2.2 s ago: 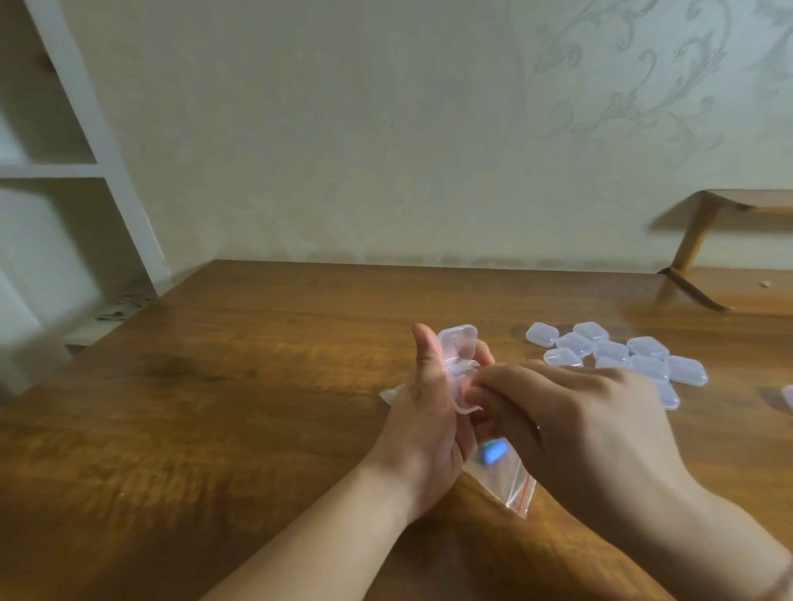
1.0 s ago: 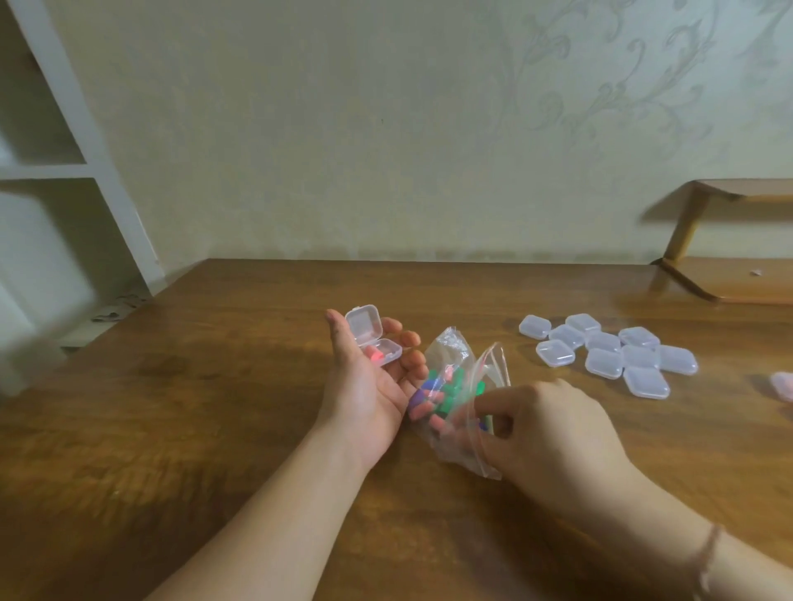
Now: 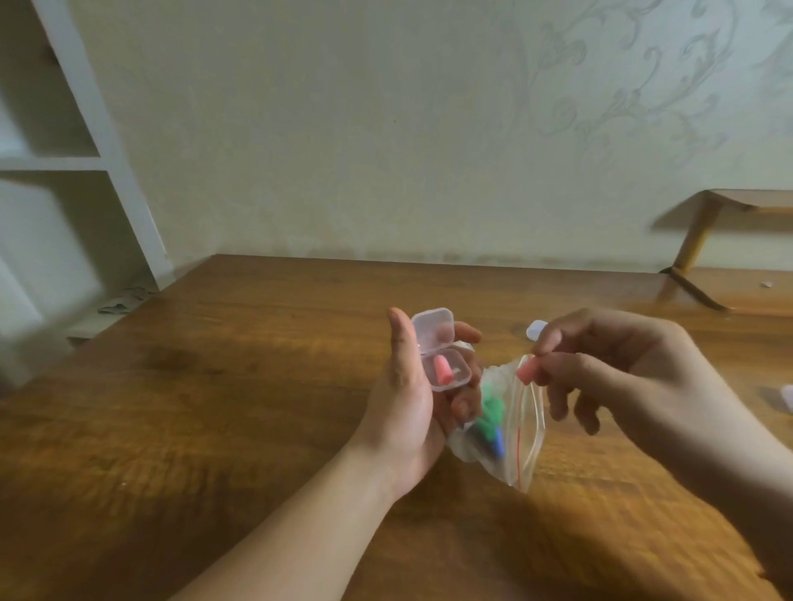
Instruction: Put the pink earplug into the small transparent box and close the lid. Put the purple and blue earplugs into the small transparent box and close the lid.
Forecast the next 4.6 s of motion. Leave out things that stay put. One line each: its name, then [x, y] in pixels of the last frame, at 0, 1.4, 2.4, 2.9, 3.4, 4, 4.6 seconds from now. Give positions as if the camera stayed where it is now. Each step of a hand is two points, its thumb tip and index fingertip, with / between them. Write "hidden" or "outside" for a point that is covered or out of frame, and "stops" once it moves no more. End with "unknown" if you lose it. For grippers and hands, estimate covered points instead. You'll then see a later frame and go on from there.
small transparent box: [441, 352] [495, 385] outside outside outside hidden hidden
small transparent box: [658, 393] [658, 393] [658, 393] [658, 393] [658, 393] [586, 351] [522, 366]
pink earplug: [442, 369] [486, 389] outside outside outside hidden hidden
pink earplug: [528, 369] [499, 384] outside outside outside hidden hidden
left hand: [413, 309]/[480, 348] [506, 401]/[465, 294] outside outside [686, 420]/[680, 399] [517, 344]/[535, 367] [511, 354]/[529, 348]
right hand: [544, 358]/[536, 361] [499, 382]/[489, 380] outside outside outside [592, 360]/[603, 334] [541, 378]/[543, 369]

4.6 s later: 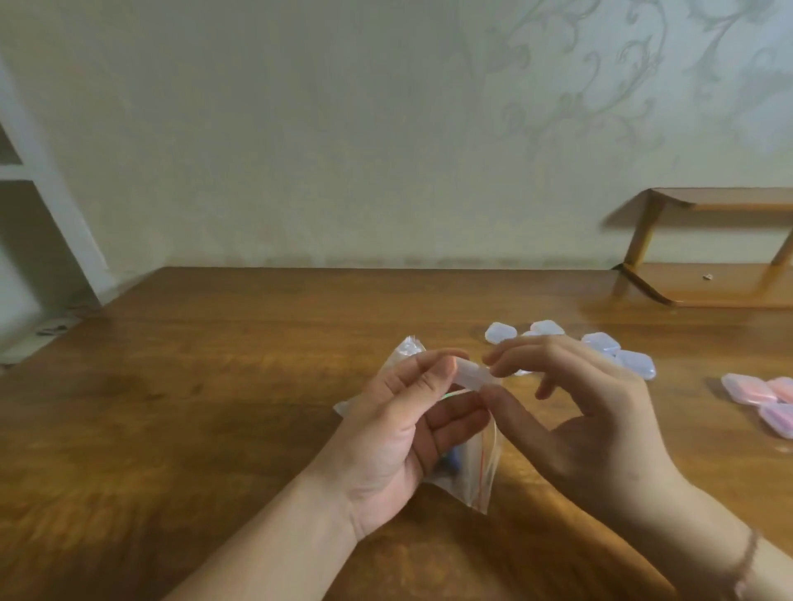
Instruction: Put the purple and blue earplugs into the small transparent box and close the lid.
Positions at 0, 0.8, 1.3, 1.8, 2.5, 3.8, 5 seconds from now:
small transparent box: [472, 374] [470, 380] [344, 344] [355, 346] [354, 353] [366, 361] [369, 358]
clear zip bag of earplugs: [456, 452] [456, 452] [456, 452] [430, 431] [431, 440] [434, 449] [435, 462]
left hand: [457, 363]/[476, 356] [478, 400]/[466, 345] [351, 324]/[363, 309] [396, 349]/[380, 321] [402, 384]/[381, 317] [409, 395]/[395, 328] [411, 372]/[401, 324]
right hand: [487, 387]/[491, 378] [499, 361]/[495, 360] [489, 415]/[484, 425] [457, 413]/[457, 402] [455, 424]/[450, 390] [468, 421]/[451, 399] [462, 441]/[462, 423]

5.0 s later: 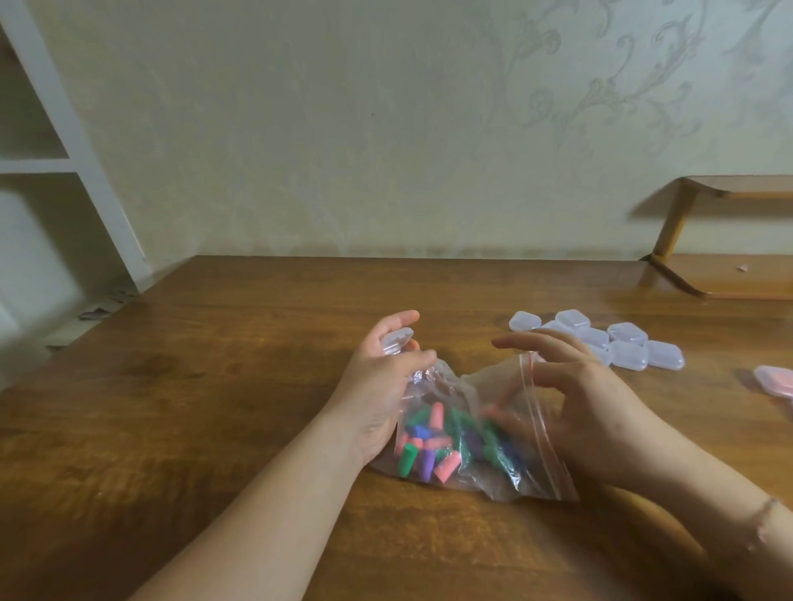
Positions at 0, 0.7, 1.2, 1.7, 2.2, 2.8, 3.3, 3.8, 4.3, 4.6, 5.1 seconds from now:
small transparent box: [396, 342] [375, 335] [413, 338] [476, 366] [454, 353] [384, 340] [405, 355] [410, 361] [417, 362] [417, 363] [413, 338]
clear zip bag of earplugs: [468, 434] [495, 439] [495, 439] [495, 439] [495, 439] [474, 435] [467, 438] [470, 438] [473, 438] [473, 439] [509, 453]
pink earplug: [492, 413] [576, 406] [536, 395] [480, 381] [452, 368] [396, 348] [412, 363] [416, 368] [422, 367] [422, 369] [420, 345]
pink earplug: hidden hidden hidden hidden hidden hidden hidden hidden [454, 415] [458, 415] [597, 330]
left hand: [438, 356]/[428, 310] [384, 298]/[398, 298] [426, 293]/[438, 326] [466, 328]/[509, 352] [440, 310]/[483, 335] [428, 363]/[420, 332] [428, 408]/[440, 341] [440, 411]/[445, 343] [462, 410]/[453, 339] [461, 410]/[454, 340] [428, 316]/[439, 314]
right hand: [489, 421]/[489, 404] [568, 413]/[577, 402] [573, 377]/[567, 375] [475, 409]/[482, 390] [501, 390]/[493, 344] [510, 438]/[515, 428] [469, 425]/[459, 419] [460, 430]/[456, 408] [459, 424]/[460, 416] [459, 427]/[457, 407] [587, 336]/[584, 332]

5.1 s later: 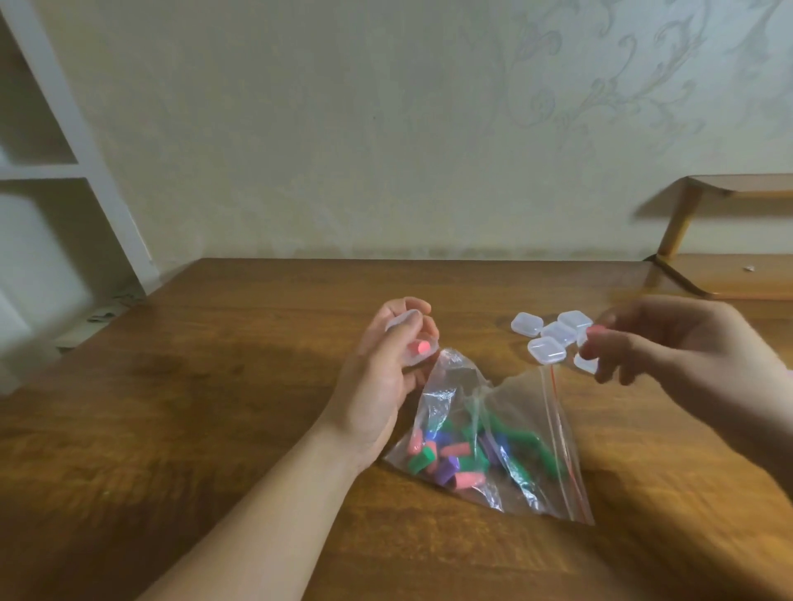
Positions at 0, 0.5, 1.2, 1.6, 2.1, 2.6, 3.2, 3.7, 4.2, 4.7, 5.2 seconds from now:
small transparent box: [413, 340] [450, 353] [469, 367] [465, 373] [464, 373] [510, 379] [540, 369] outside outside outside outside
pink earplug: [420, 347] [437, 370] [461, 390] [462, 396] [460, 395] [503, 388] [520, 373] outside outside outside outside
pink earplug: [596, 332] [530, 355] [484, 381] [484, 385] [478, 391] [516, 385] [534, 371] outside outside outside outside
left hand: [427, 319]/[438, 316] [438, 318]/[478, 335] [443, 321]/[492, 353] [430, 317]/[489, 344] [439, 323]/[490, 342] [493, 375]/[513, 342] [542, 385]/[528, 338] outside outside outside [740, 467]/[743, 447]
right hand: [586, 337]/[583, 334] [530, 384]/[541, 332] [499, 395]/[482, 379] [496, 404]/[482, 388] [494, 419]/[485, 364] [506, 393]/[508, 366] [539, 386]/[523, 355] outside outside outside outside

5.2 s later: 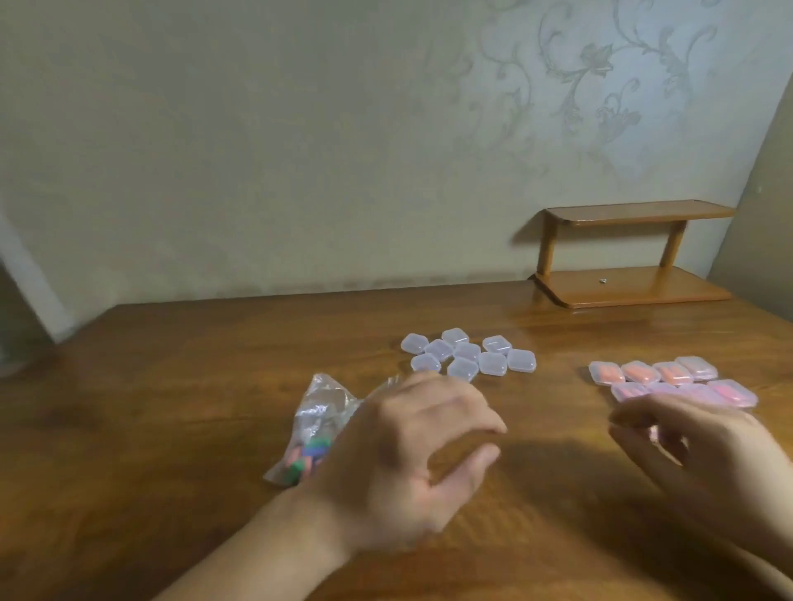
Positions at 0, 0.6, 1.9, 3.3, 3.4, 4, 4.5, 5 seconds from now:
small transparent box: [627, 422] [560, 413] [560, 413] hidden hidden hidden hidden hidden
small transparent box: [425, 363] [420, 364] [329, 371] [270, 366] [263, 364] [258, 366] [246, 375] [256, 375]
clear zip bag of earplugs: [316, 434] [316, 434] [316, 434] [318, 450] [314, 451] [309, 455] [295, 453] [305, 455]
pink earplug: [636, 424] [615, 419] hidden hidden hidden hidden hidden hidden
pink earplug: [647, 423] [624, 417] hidden hidden hidden hidden hidden hidden
pink earplug: hidden [241, 451] [241, 451] [241, 451] [241, 451] [241, 451] [241, 451] [226, 459]
left hand: [486, 438]/[492, 423] [301, 363]/[305, 355] [293, 370]/[326, 361] [261, 338]/[297, 361] [250, 333]/[283, 364] [237, 338]/[276, 359] [227, 354]/[261, 364] [240, 348]/[275, 367]
right hand: [607, 429]/[613, 427] [391, 363]/[419, 354] [330, 377]/[342, 380] [332, 444]/[329, 453] [327, 450]/[319, 454] [315, 453]/[316, 446] [304, 456]/[295, 469] [290, 461]/[288, 448]

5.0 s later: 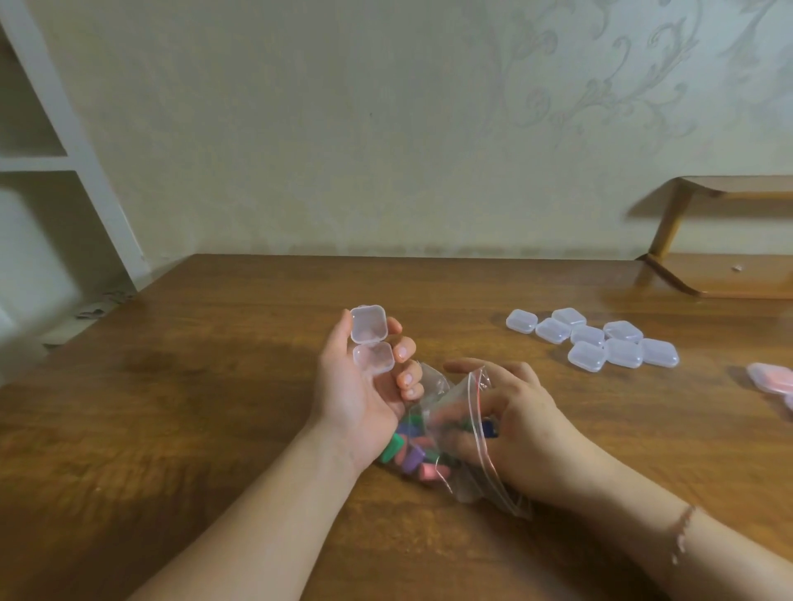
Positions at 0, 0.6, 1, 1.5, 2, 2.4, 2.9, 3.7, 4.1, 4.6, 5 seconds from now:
small transparent box: [370, 340] [376, 341] [386, 337] [454, 352] [458, 358] [451, 354] [359, 339] [368, 346] stops
clear zip bag of earplugs: [452, 439] [459, 445] [473, 447] [486, 462] [486, 462] [486, 462] [486, 462] [457, 443] stops
pink earplug: [425, 446] [425, 442] [512, 430] [521, 335] [447, 390] [445, 382] [357, 361] [367, 369] stops
left hand: [360, 309]/[401, 334] [364, 308]/[406, 335] [366, 300]/[416, 331] [426, 317]/[489, 344] [432, 319]/[499, 333] [424, 315]/[500, 334] [339, 314]/[385, 319] [348, 321]/[394, 326] stops
right hand: [427, 442]/[419, 426] [427, 452]/[437, 444] [524, 445]/[520, 432] [532, 346]/[551, 349] [466, 394]/[465, 395] [464, 385]/[460, 383] [523, 480]/[526, 478] [438, 474]/[426, 448] [441, 482]/[443, 451] [424, 495]/[443, 471] [431, 476]/[492, 487]

